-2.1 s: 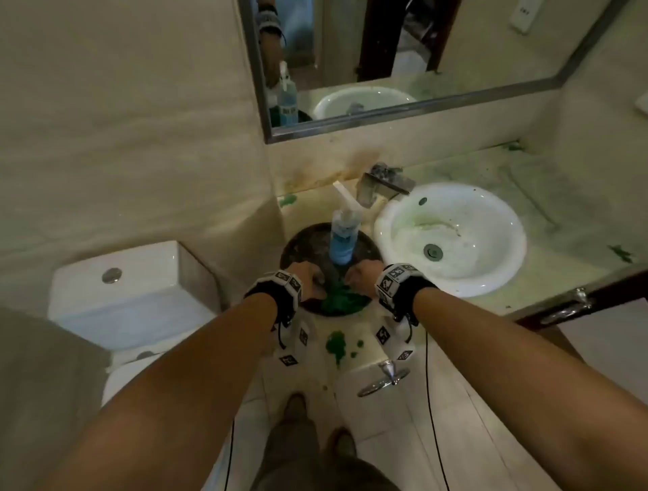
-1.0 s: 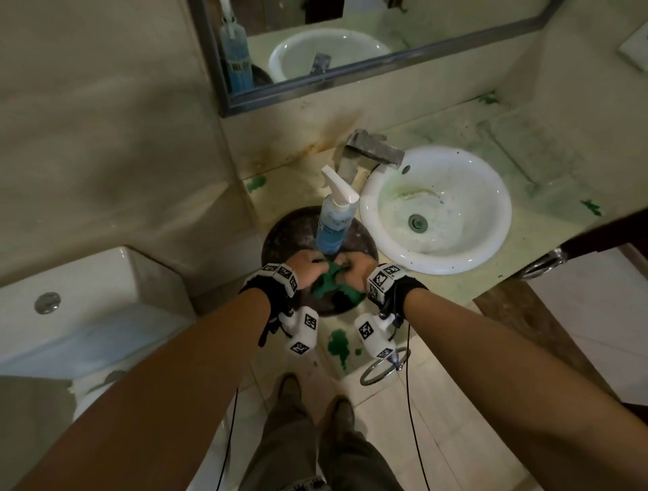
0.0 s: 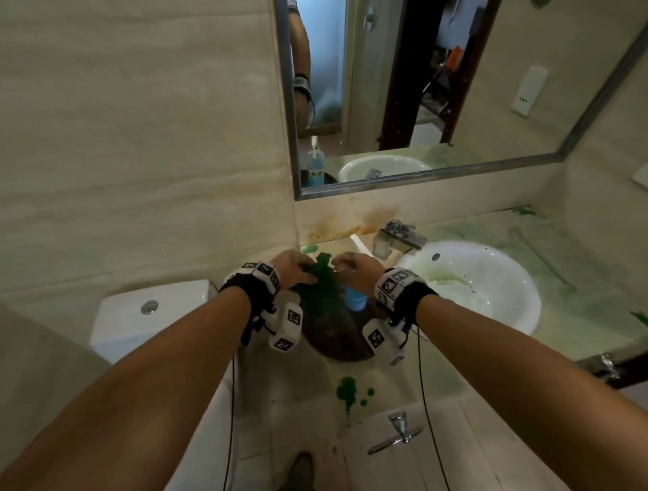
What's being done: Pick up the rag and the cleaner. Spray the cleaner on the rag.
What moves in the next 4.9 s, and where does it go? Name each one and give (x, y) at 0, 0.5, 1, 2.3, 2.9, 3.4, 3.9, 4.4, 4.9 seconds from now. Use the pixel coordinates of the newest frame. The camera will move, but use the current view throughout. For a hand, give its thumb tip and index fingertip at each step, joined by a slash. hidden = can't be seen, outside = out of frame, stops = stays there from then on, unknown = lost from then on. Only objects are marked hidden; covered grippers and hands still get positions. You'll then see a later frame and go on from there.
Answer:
green rag: (321, 283) (315, 271) (316, 248) (312, 232) (307, 224) (310, 231) (315, 245) (328, 235) (338, 208)
blue cleaner spray bottle: (355, 289) (355, 289) (355, 289) (351, 269) (349, 270) (351, 275) (363, 281) (368, 281) (371, 281)
left hand: (315, 280)/(315, 270) (309, 269)/(296, 245) (311, 248)/(306, 248) (301, 231)/(305, 231) (295, 222)/(301, 222) (299, 226)/(304, 224) (304, 240)/(308, 233) (311, 233)/(317, 227) (318, 208)/(325, 199)
right hand: (335, 274)/(333, 264) (315, 269)/(317, 260) (353, 230)/(351, 240) (333, 247)/(333, 242) (324, 244)/(328, 241) (340, 248)/(351, 242) (351, 254)/(366, 246) (355, 251)/(361, 235) (339, 203)/(339, 199)

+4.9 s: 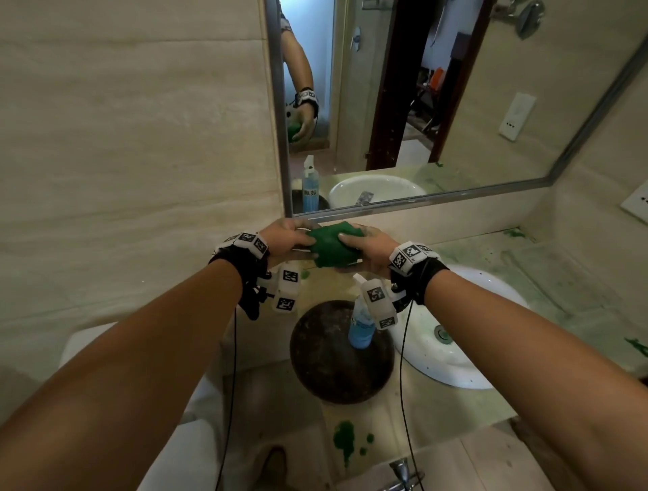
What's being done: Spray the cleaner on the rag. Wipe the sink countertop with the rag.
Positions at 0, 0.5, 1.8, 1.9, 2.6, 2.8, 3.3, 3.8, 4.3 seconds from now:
green rag: (335, 244) (315, 238) (322, 266) (327, 269) (328, 278) (323, 278) (310, 282) (303, 281) (292, 286)
left hand: (314, 244)/(322, 234) (307, 230)/(312, 226) (313, 261)/(319, 260) (319, 261)/(326, 261) (316, 268)/(320, 270) (308, 269)/(310, 273) (297, 275)/(302, 275) (287, 275)/(289, 278) (282, 281)/(284, 279)
right hand: (337, 240)/(336, 233) (311, 236)/(314, 227) (327, 314)/(337, 288) (327, 318)/(338, 292) (326, 328)/(336, 296) (326, 328)/(336, 296) (328, 328)/(335, 296) (327, 330)/(335, 297) (327, 320)/(334, 294)

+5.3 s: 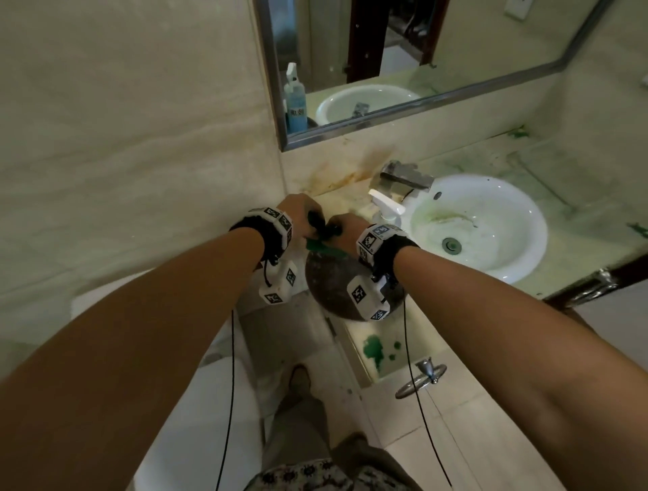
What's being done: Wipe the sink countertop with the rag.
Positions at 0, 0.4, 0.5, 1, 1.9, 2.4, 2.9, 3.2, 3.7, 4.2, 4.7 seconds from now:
green rag: (323, 237) (383, 288) (392, 296) (439, 311) (404, 324) (391, 355) (408, 330) (383, 334) (393, 332) (372, 346) (374, 369)
left hand: (316, 233)/(319, 226) (352, 274)/(347, 262) (354, 278)/(349, 275) (357, 324)/(366, 288) (353, 337)/(368, 293) stops
right hand: (319, 239)/(328, 240) (382, 291)/(383, 284) (397, 299)/(394, 293) (445, 328)/(447, 320) (412, 337)/(414, 317) (406, 364)/(392, 345) (414, 339)/(412, 323) (396, 345)/(384, 325) (404, 344)/(395, 325) (386, 348)/(366, 333) (390, 369)/(370, 354)

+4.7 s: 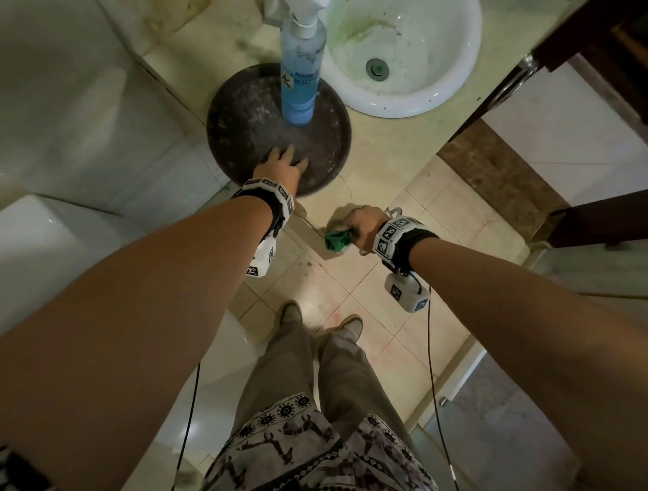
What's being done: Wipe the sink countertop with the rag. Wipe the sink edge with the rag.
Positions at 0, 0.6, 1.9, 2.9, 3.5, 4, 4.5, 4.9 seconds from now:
green rag: (338, 240) (376, 227) (634, 46) outside outside outside outside outside
left hand: (302, 214)/(304, 159) (318, 207)/(308, 175) (641, 23)/(625, 24) outside (522, 24)/outside (523, 41)/outside (527, 39)/outside (530, 37)/outside
right hand: (355, 233)/(329, 226) (382, 232)/(373, 221) (635, 37)/(617, 34) outside outside outside outside outside

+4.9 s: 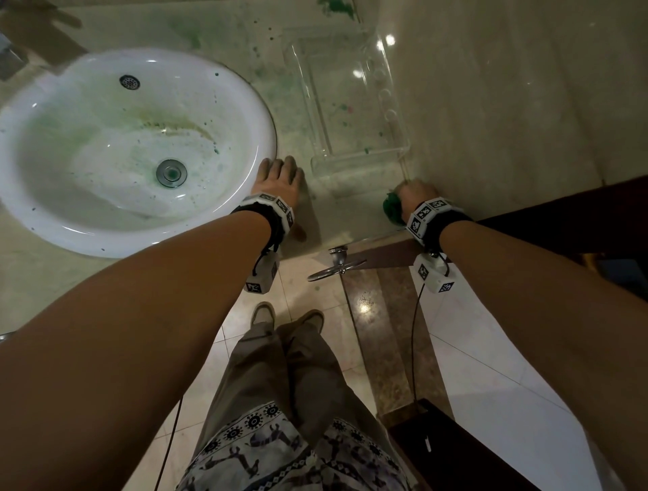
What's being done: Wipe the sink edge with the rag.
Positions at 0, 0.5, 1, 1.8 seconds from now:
green rag: (392, 208) (397, 219) (376, 240) (370, 111)
left hand: (308, 240)/(298, 165) (307, 242)/(299, 165) (299, 221)/(295, 177) (289, 130)/(274, 99)
right hand: (408, 209)/(408, 202) (407, 221)/(403, 213) (385, 242)/(382, 237) (365, 103)/(365, 105)

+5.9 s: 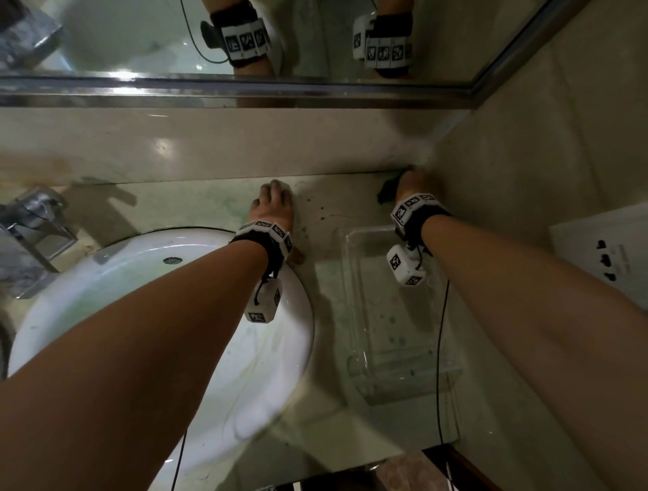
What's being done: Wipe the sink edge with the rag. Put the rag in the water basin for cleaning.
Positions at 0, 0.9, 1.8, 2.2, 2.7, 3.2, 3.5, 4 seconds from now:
green rag: (390, 188) (346, 199) (358, 181) (351, 206) (258, 363) outside outside outside
left hand: (300, 263)/(283, 188) (299, 261)/(283, 187) (302, 217)/(295, 179) (335, 228)/(335, 170) (238, 396)/(225, 311) outside outside outside
right hand: (403, 188)/(409, 181) (358, 194)/(359, 192) (372, 183)/(367, 168) (360, 208)/(347, 193) (281, 381)/(255, 332) outside outside outside

